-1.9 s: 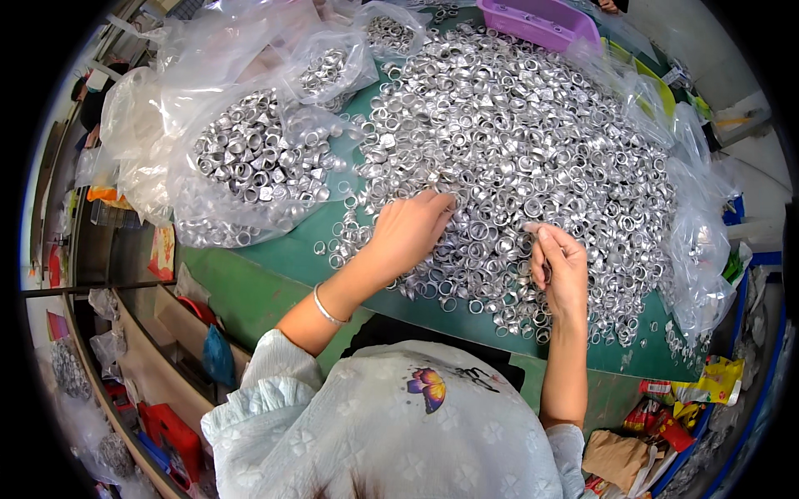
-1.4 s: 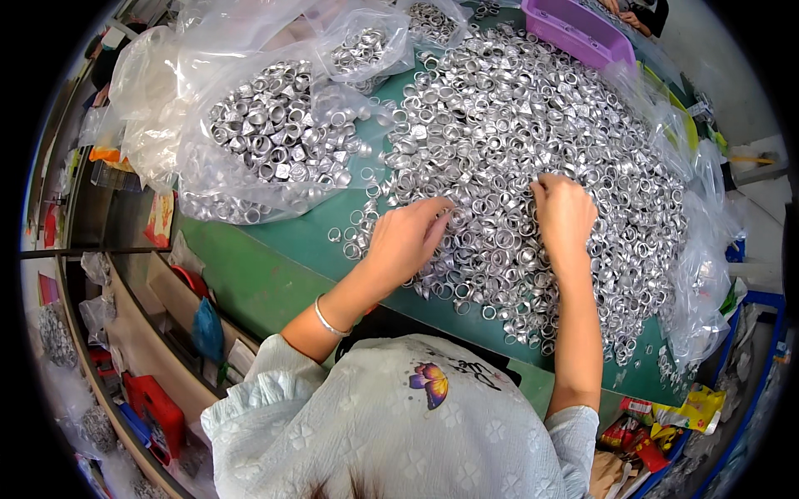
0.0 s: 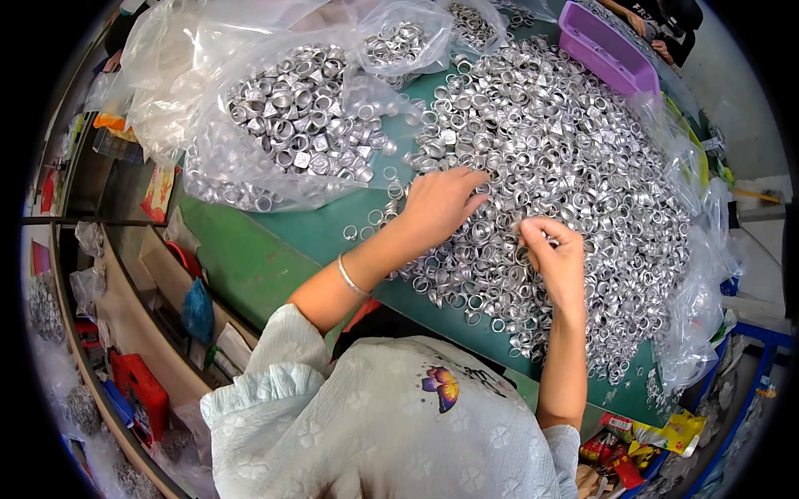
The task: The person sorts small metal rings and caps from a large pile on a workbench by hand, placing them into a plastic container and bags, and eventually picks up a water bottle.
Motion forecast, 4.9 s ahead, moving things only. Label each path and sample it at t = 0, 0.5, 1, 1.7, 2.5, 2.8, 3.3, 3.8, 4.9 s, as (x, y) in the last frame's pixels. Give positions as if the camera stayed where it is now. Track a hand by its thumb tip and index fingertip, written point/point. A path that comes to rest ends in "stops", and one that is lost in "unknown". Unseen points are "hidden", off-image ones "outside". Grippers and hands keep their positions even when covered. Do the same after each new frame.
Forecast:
handful of silver metal rings: (552, 241) (539, 242) hidden hidden hidden (478, 241) (469, 238) (459, 234) (468, 226)
left hand: (479, 196)/(482, 180) (429, 217)/(428, 202) (431, 202)/(427, 175) (381, 217)/(392, 203) (399, 249)/(396, 241) (348, 225)/(350, 244) (390, 248)/(376, 238) (348, 222)/(345, 250) (387, 224)/(395, 214)
right hand: (523, 226)/(519, 224) (527, 229)/(534, 225) (546, 221)/(541, 209) (477, 206)/(480, 204) (440, 244)/(451, 239) (478, 225)/(461, 219) (409, 235)/(421, 226) (476, 204)/(446, 208) (463, 207)/(456, 193)

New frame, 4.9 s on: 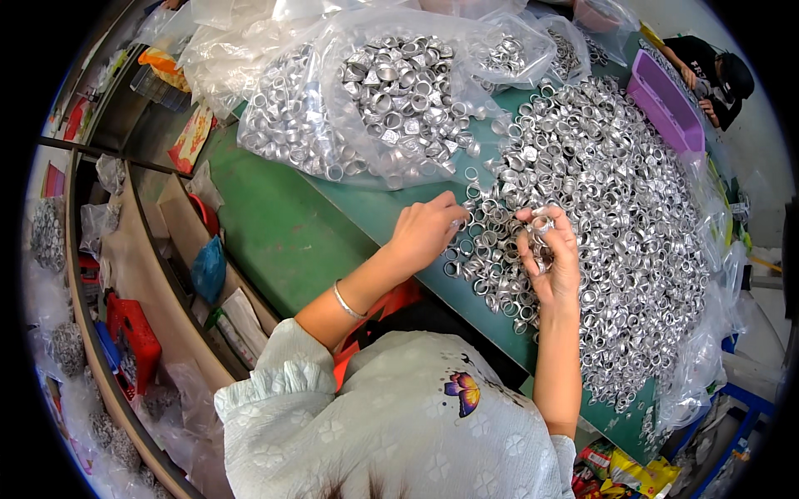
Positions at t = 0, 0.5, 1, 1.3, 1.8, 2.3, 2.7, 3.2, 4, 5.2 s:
handful of silver metal rings: (541, 241) (529, 237) (540, 257) (540, 263) (542, 265) (543, 268) (545, 270) (535, 281) (520, 296) (558, 303)
small handful of silver metal rings: hidden (429, 212) (434, 218) (437, 222) (420, 232) (421, 249) (436, 239) hidden hidden hidden
left hand: (455, 222)/(464, 214) (450, 210)/(455, 212) (481, 217)/(473, 215) (445, 196)/(457, 209) (434, 204)/(444, 198) (433, 253)/(432, 233) (454, 238)/(452, 222) (461, 254)/(462, 231) (483, 277)/(490, 271) (478, 271)/(486, 266)
right hand: (540, 222)/(535, 208) (513, 219)/(506, 222) (520, 245)/(526, 235) (514, 251)/(519, 241) (509, 242)/(508, 241) (462, 278)/(464, 263) (525, 261)/(529, 255) (518, 270)/(529, 271) (506, 287)/(510, 278) (542, 289)/(545, 283)

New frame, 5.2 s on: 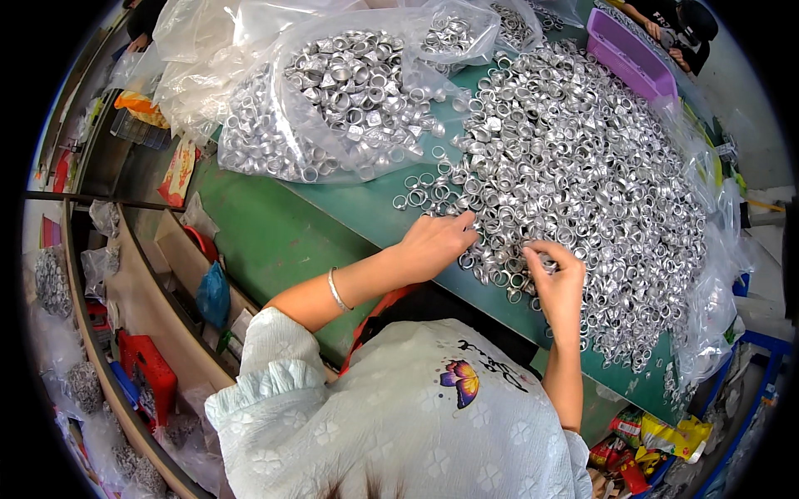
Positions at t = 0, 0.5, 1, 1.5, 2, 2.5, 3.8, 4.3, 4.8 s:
handful of silver metal rings: (548, 264) (563, 281) (560, 284) (545, 314) (587, 317) (693, 304) hidden hidden hidden
small handful of silver metal rings: hidden hidden (504, 308) (539, 316) (583, 317) (690, 305) hidden hidden hidden
left hand: (463, 247)/(470, 241) (472, 238)/(469, 233) (514, 290)/(524, 297) (550, 285)/(566, 297) (595, 283)/(606, 290) (708, 292)/(705, 293) outside (429, 226)/(426, 207) (420, 254)/(406, 233)
right hand: (529, 253)/(532, 247) (565, 256)/(563, 255) (581, 262)/(559, 255) (539, 313)/(547, 306) (590, 319)/(603, 313) (624, 361)/(634, 362) (638, 340)/(651, 345) (722, 305)/(719, 300) (742, 205)/(754, 208)

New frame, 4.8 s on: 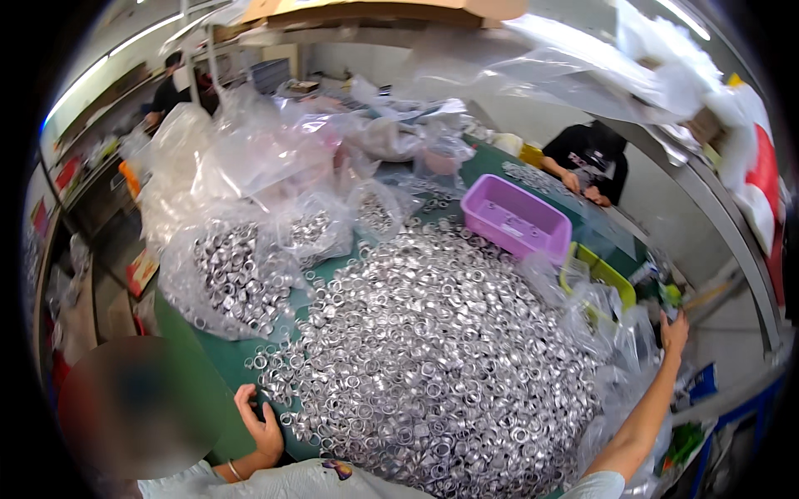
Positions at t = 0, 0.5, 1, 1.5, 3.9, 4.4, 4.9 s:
clear water bottle with black lid and strap: (648, 297) (648, 297) (659, 449) outside outside outside outside
left hand: (267, 408)/(254, 388) (270, 410)/(261, 397) (387, 480)/(399, 440) outside unknown
right hand: (662, 315)/(680, 308) (682, 303)/(695, 301) (713, 442)/(731, 424) outside outside outside outside

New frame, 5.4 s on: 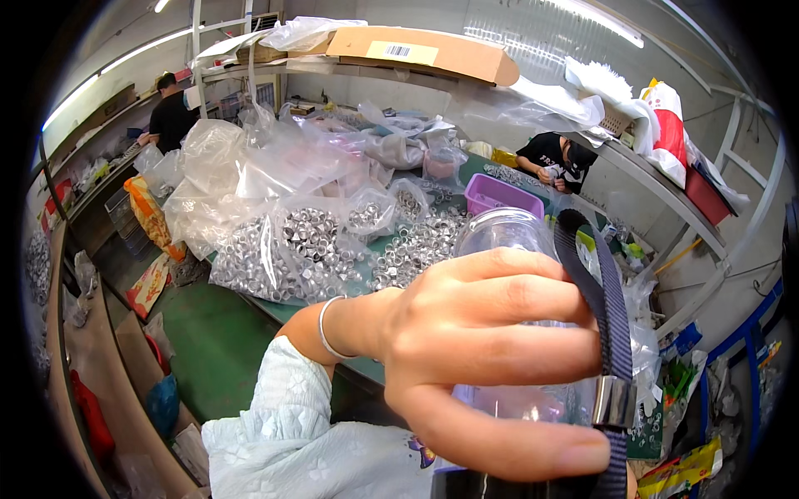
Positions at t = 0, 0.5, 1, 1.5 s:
clear water bottle with black lid and strap: (516, 346) (515, 334) (511, 325) (522, 346)
left hand: (551, 416)/(590, 476) (554, 394)/(589, 413) (557, 382)/(589, 398) (539, 379)/(574, 360)

